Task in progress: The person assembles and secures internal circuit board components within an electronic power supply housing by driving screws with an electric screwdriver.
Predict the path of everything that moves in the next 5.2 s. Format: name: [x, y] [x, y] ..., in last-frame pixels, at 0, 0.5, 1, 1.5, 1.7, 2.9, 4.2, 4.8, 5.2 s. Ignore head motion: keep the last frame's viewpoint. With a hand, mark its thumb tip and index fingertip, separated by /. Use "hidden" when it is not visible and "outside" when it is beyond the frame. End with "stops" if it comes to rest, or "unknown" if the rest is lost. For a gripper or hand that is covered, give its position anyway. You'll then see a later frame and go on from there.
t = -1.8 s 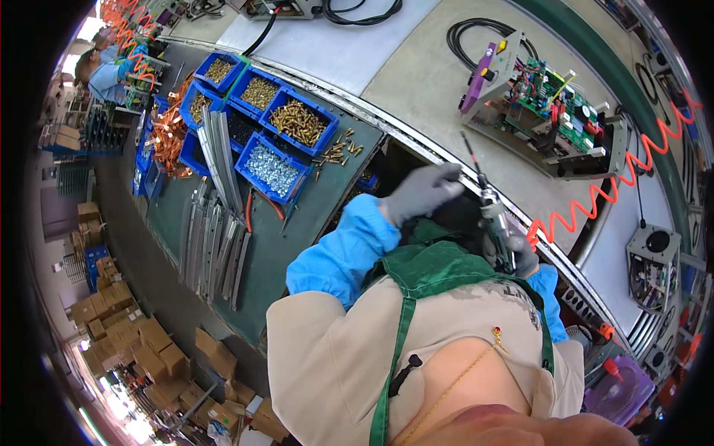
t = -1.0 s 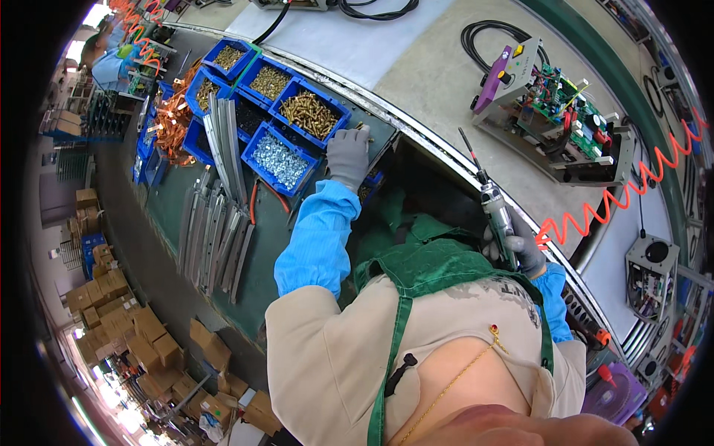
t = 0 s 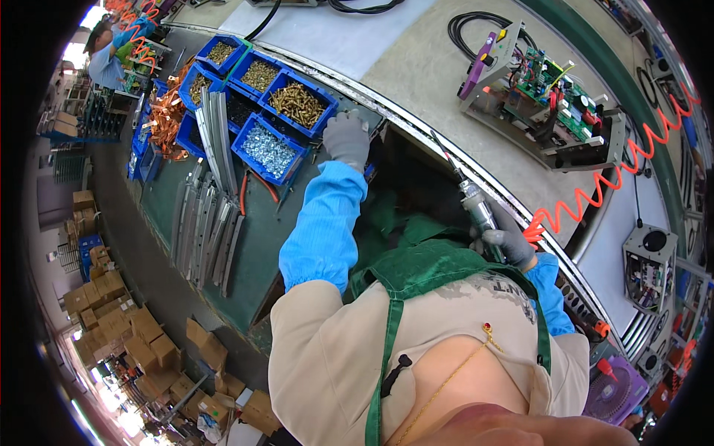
pneumatic screwdriver: [476, 207] [482, 222] [491, 228] [461, 207] [452, 195] [529, 240] [560, 274] [564, 244] [563, 239]
silver metal support bar: hidden hidden hidden hidden hidden [357, 33] [570, 109] stops
brass screw: hidden [425, 145] [445, 154] [413, 116] [400, 103] [536, 125] [598, 191] [602, 154] [598, 150]
left hand: [363, 125]/[355, 114] [414, 136]/[421, 134] [435, 140]/[440, 142] [350, 128]/[353, 122] [234, 145]/[224, 140] [350, 64]/[350, 40] [552, 106]/[573, 103] stops
right hand: [490, 239]/[475, 197] [492, 262]/[483, 202] [498, 271]/[494, 209] [487, 240]/[456, 215] [477, 228]/[447, 205] [530, 281]/[516, 240] [555, 318]/[542, 278] [567, 271]/[561, 233] [564, 264]/[562, 228]

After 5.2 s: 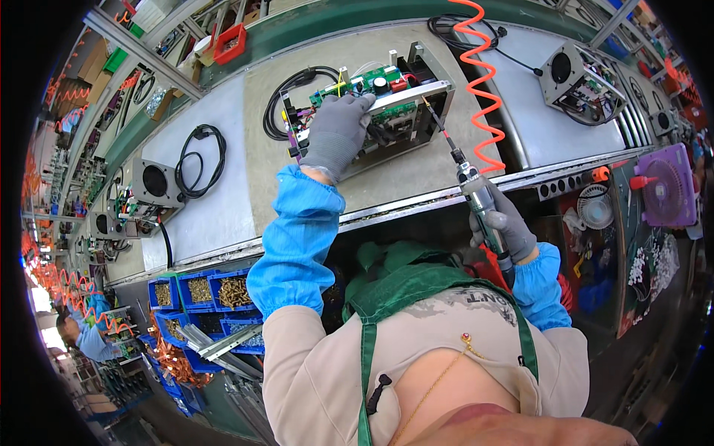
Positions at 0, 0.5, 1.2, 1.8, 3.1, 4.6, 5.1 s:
pneumatic screwdriver: [476, 194] [477, 190] [471, 176] [472, 175] [472, 181] [467, 183] [465, 183]
silver metal support bar: [376, 105] [375, 104] [368, 107] [368, 107] [368, 107] [383, 106] [421, 91]
gray metal support bar: [232, 341] [232, 341] [232, 341] [222, 347] [234, 369] hidden hidden
left hand: [366, 115]/[372, 100] [367, 116]/[373, 97] [237, 289]/[229, 287] [237, 325]/[230, 318] [245, 329]/[240, 326] [417, 88]/[416, 78] [407, 99]/[420, 82]
right hand: [491, 216]/[472, 181] [498, 206]/[473, 184] [492, 192]/[468, 184] [490, 193]/[468, 182] [494, 192]/[468, 191] [488, 202]/[463, 171] [484, 203]/[466, 167]

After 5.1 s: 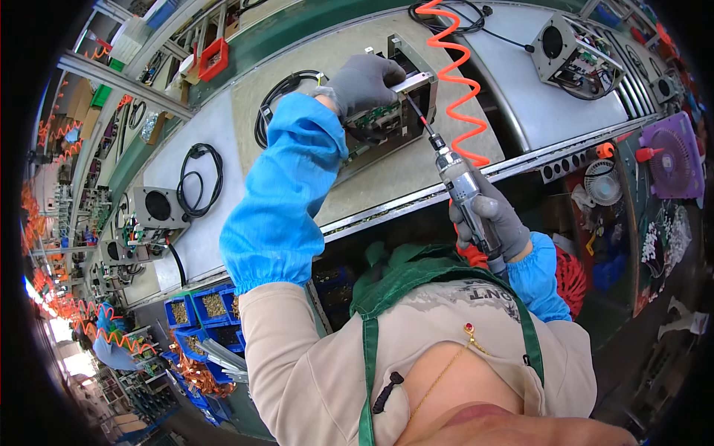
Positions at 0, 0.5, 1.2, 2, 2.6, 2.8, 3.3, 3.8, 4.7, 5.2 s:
pneumatic screwdriver: [457, 181] [457, 183] [456, 182] [453, 183] [456, 183] [457, 183] [457, 183] [462, 202] [462, 197] [452, 183]
silver metal support bar: [404, 86] [407, 86] [406, 85] [405, 86] [405, 86] [405, 85] [405, 85] [354, 112] [354, 112] [336, 123]
left hand: [389, 97]/[401, 76] [388, 97]/[400, 78] [391, 99]/[399, 79] [389, 96]/[402, 77] [388, 96]/[402, 76] [388, 96]/[402, 76] [388, 97]/[402, 77] [442, 173]/[470, 162] [452, 191]/[472, 178] [398, 97]/[395, 84]
right hand: [477, 202]/[458, 162] [474, 205]/[461, 156] [472, 208]/[459, 158] [461, 216]/[458, 156] [465, 215]/[458, 158] [465, 215]/[459, 158] [465, 213]/[459, 158] [475, 185]/[449, 183] [495, 226]/[455, 213] [468, 207]/[446, 182]

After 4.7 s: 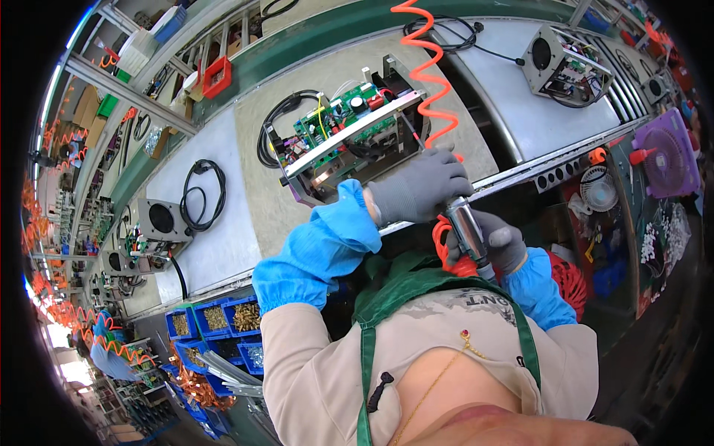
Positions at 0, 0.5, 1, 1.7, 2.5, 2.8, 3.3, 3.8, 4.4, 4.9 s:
pneumatic screwdriver: [456, 207] [446, 194] [445, 196] [445, 197] [446, 192] [445, 195] [444, 190] [447, 191] [446, 194] [409, 247]
silver metal support bar: [353, 129] [336, 140] [334, 141] [333, 139] [335, 139] [316, 150] [313, 151] [350, 128] stops
left hand: [446, 202]/[466, 189] [394, 115]/[391, 103] [394, 116]/[390, 104] [387, 118]/[389, 102] [407, 111]/[403, 85] [406, 104]/[421, 82] [408, 102]/[424, 82] [379, 240]/[376, 228] [282, 287]/[280, 285] [311, 252]/[311, 244]
right hand: [488, 232]/[450, 223] [461, 216]/[440, 193] [465, 207]/[441, 204] [446, 226]/[441, 199] [448, 227]/[444, 174] [445, 226]/[442, 176] [447, 222]/[440, 178] [470, 193]/[439, 196] [468, 202]/[439, 197] [438, 278]/[405, 228]

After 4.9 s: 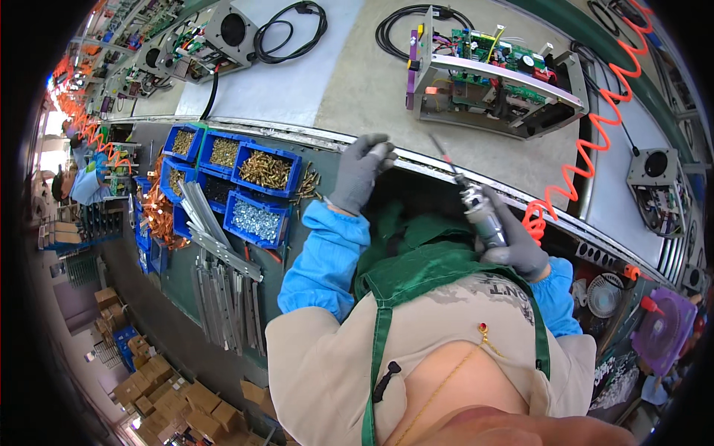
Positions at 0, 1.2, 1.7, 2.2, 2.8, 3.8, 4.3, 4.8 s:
pneumatic screwdriver: [481, 212] [439, 205] [451, 207] [519, 206] [519, 198] [507, 186] stops
brass screw: hidden [353, 140] [372, 130] [500, 82] hidden hidden hidden hidden
left hand: [378, 147]/[381, 140] [288, 180]/[285, 172] [248, 219]/[243, 218] [296, 122]/[299, 111] [499, 58]/[501, 57] [501, 63]/[502, 61] [500, 67]/[502, 68] [499, 67]/[502, 67]
right hand: [491, 259]/[484, 192] [451, 246]/[430, 193] [461, 246]/[445, 192] [521, 247]/[521, 191] [546, 227]/[516, 192] [517, 202]/[502, 181] [515, 208]/[499, 183] [510, 206]/[496, 185]

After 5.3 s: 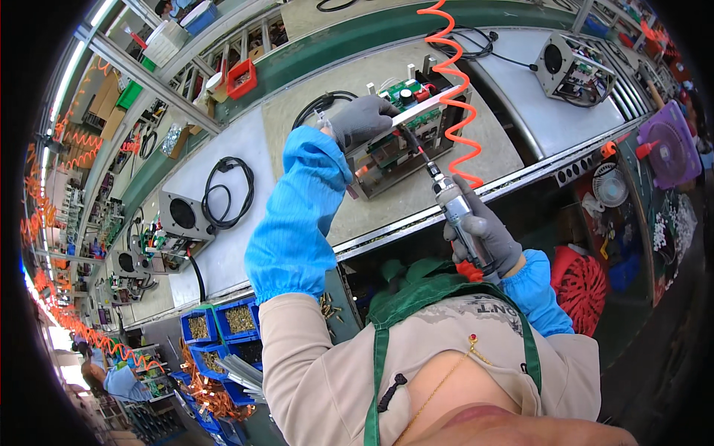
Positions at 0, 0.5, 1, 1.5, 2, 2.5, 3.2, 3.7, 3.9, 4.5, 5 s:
pneumatic screwdriver: [453, 202] [453, 200] [454, 199] [453, 199] [466, 208] [477, 168] [477, 168] [477, 168] [477, 168] [477, 168] [479, 175]
open power supply chassis with purple front panel: [390, 128] [390, 128] [390, 128] [390, 128] [390, 128] [393, 127] [401, 108] [404, 109] [406, 102] [383, 129] [387, 129]
silver metal support bar: [397, 118] [398, 117] [398, 116] [398, 116] [402, 118] [397, 136] [419, 89] [421, 86] [422, 75] [363, 99] [361, 94]
left hand: [387, 124]/[396, 117] [389, 126]/[395, 118] [390, 125]/[394, 115] [391, 127]/[393, 115] [391, 128]/[394, 114] [308, 121]/[311, 121] [415, 146]/[393, 137] [351, 87]/[344, 75] [353, 87]/[350, 83] [354, 190]/[339, 191] [420, 222]/[409, 214]
right hand: [472, 220]/[454, 181] [465, 224]/[454, 180] [460, 221]/[451, 178] [459, 225]/[452, 180] [472, 224]/[463, 186] [455, 137]/[461, 115] [397, 59]/[392, 57] [471, 160]/[476, 137] [433, 184]/[452, 145] [455, 134]/[438, 91] [500, 175]/[487, 164]

